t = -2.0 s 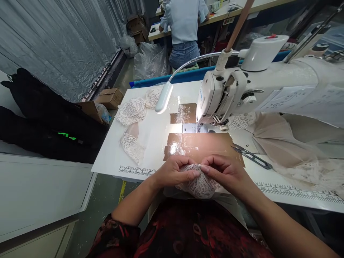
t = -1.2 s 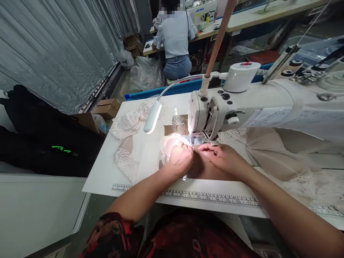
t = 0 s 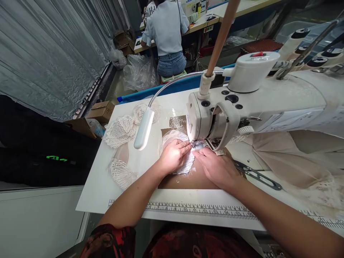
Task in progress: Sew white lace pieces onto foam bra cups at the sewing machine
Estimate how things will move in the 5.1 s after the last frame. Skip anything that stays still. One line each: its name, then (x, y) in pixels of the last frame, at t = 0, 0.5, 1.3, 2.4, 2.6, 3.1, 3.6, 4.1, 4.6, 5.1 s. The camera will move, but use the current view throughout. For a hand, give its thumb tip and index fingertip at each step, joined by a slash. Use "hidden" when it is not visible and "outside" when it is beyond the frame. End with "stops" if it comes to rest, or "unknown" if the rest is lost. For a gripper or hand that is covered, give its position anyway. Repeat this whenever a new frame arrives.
white lace-covered foam bra cup: (179, 153) (175, 154) (117, 193) stops
white lace-covered foam bra cup: (123, 168) (123, 168) (112, 183) (221, 183) (195, 211) (207, 217) (211, 210) (197, 201) (185, 198) (189, 197)
left hand: (189, 152)/(194, 147) (190, 154)/(190, 143) (94, 187)/(100, 184) (171, 208)/(162, 175) (179, 220)/(188, 201) outside/(183, 197) (178, 231)/(176, 185) (176, 217)/(178, 205) (162, 187)/(172, 179) (156, 182)/(175, 173)
right hand: (206, 159)/(195, 155) (204, 158)/(193, 151) (196, 165)/(192, 158) (211, 216)/(207, 204) (200, 227)/(199, 230) (196, 225)/(186, 209) (210, 234)/(202, 214) (208, 205)/(216, 188) (200, 204)/(206, 210) (204, 196)/(202, 195)

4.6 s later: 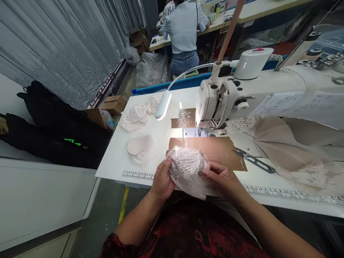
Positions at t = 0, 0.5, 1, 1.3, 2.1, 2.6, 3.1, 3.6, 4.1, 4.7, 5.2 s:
white lace-covered foam bra cup: (188, 171) (192, 170) (207, 163) (192, 185) (197, 185) (200, 186) (181, 136) (189, 144) (187, 136) (185, 131) (195, 152)
left hand: (171, 155)/(180, 153) (166, 153)/(182, 150) (180, 183)/(172, 190) (190, 187)/(189, 172) (195, 175)/(196, 175) (198, 163)/(194, 167) (190, 138)/(188, 143) (201, 146)/(202, 147) (197, 139)/(202, 137) (194, 137)/(198, 131) (191, 161)/(203, 163)
right hand: (202, 170)/(206, 177) (205, 165)/(204, 165) (213, 156)/(212, 154) (192, 181)/(191, 181) (196, 168)/(196, 168) (202, 161)/(202, 165) (217, 146)/(212, 147) (209, 148)/(202, 148) (211, 144)/(200, 139) (211, 145)/(200, 140) (211, 145)/(202, 143)

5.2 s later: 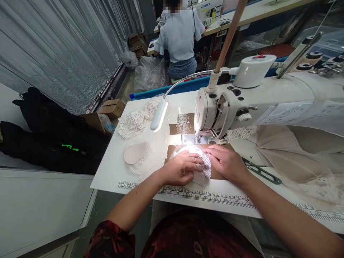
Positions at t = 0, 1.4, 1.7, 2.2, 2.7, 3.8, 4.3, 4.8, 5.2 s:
white lace-covered foam bra cup: (195, 162) (190, 160) (187, 158) (188, 158) (188, 159) (187, 156) stops
left hand: (190, 172)/(204, 174) (187, 153)/(196, 147) (197, 158)/(191, 161) (192, 156)/(191, 158) (199, 154)/(198, 142) (197, 165)/(196, 161) (197, 167)/(203, 162) stops
right hand: (211, 154)/(202, 151) (213, 154)/(203, 151) (217, 155)/(207, 155) (211, 164)/(202, 164) (209, 162)/(203, 163) (211, 163)/(204, 164) (211, 170)/(205, 168) (212, 169)/(206, 170) (213, 164)/(206, 164)

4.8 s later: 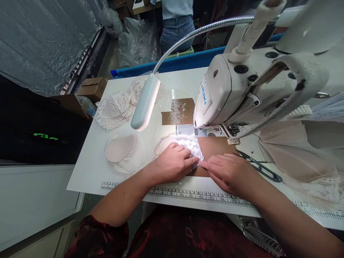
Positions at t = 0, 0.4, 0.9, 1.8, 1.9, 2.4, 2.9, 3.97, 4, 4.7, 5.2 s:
white lace-covered foam bra cup: (182, 150) (181, 150) (181, 151) (182, 151) (182, 151) (181, 150) (178, 136) (176, 128) (176, 128) (181, 148) (181, 146)
left hand: (195, 167)/(197, 160) (194, 167)/(200, 159) (194, 158)/(199, 148) (193, 154)/(198, 144) (193, 154)/(198, 143) (187, 153)/(197, 142) (185, 141)/(194, 131) (186, 138)/(191, 131) (186, 138)/(190, 131) (192, 148)/(194, 143) (191, 147)/(196, 139)
right hand: (210, 167)/(203, 167) (212, 162)/(204, 160) (213, 162)/(205, 161) (211, 160)/(206, 162) (211, 160)/(204, 160) (210, 158)/(203, 157) (208, 149)/(198, 143) (211, 148)/(198, 141) (211, 148)/(198, 141) (210, 149)/(197, 141) (207, 147)/(198, 142)

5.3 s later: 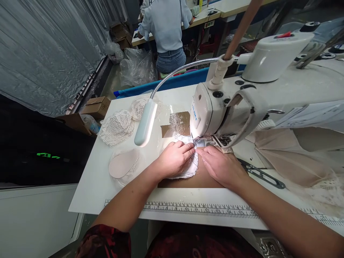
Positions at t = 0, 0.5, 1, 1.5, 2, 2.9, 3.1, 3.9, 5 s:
white lace-covered foam bra cup: (182, 156) (181, 149) (178, 144) stops
left hand: (191, 158)/(195, 149) (191, 158)/(196, 152) (191, 154)/(194, 147) (191, 159)/(193, 152) (191, 158)/(194, 152) (189, 158)/(192, 153) (190, 163)/(192, 160) (193, 166)/(194, 163) (192, 155)/(194, 147)
right hand: (207, 157)/(198, 152) (205, 158)/(198, 154) (206, 157)/(196, 151) (206, 157)/(197, 150) (200, 162)/(192, 159) (205, 160)/(195, 153) (205, 161)/(195, 155) (204, 164)/(195, 162) (207, 156)/(197, 151)

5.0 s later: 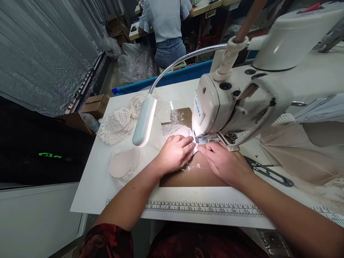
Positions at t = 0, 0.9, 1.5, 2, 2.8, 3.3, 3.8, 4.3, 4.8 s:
white lace-covered foam bra cup: (125, 166) (125, 166) (125, 166) (125, 166) (125, 166) (125, 166) (125, 166) (122, 181) (197, 178)
white lace-covered foam bra cup: (179, 140) (179, 140) (179, 139) (178, 138) (177, 136) (175, 131) (168, 132) (163, 133) (163, 133)
left hand: (194, 153)/(196, 145) (195, 151)/(190, 152) (193, 147)/(189, 150) (195, 149)/(191, 151) (196, 149)/(193, 146) (191, 143)/(190, 136) (178, 135)/(173, 126) (117, 170)/(115, 169) (193, 161)/(193, 152)
right hand: (210, 154)/(199, 149) (210, 158)/(198, 155) (210, 156)/(200, 152) (210, 156)/(199, 151) (209, 154)/(198, 149) (209, 154)/(198, 147) (207, 155)/(199, 149) (208, 155)/(200, 149) (209, 169)/(207, 172)

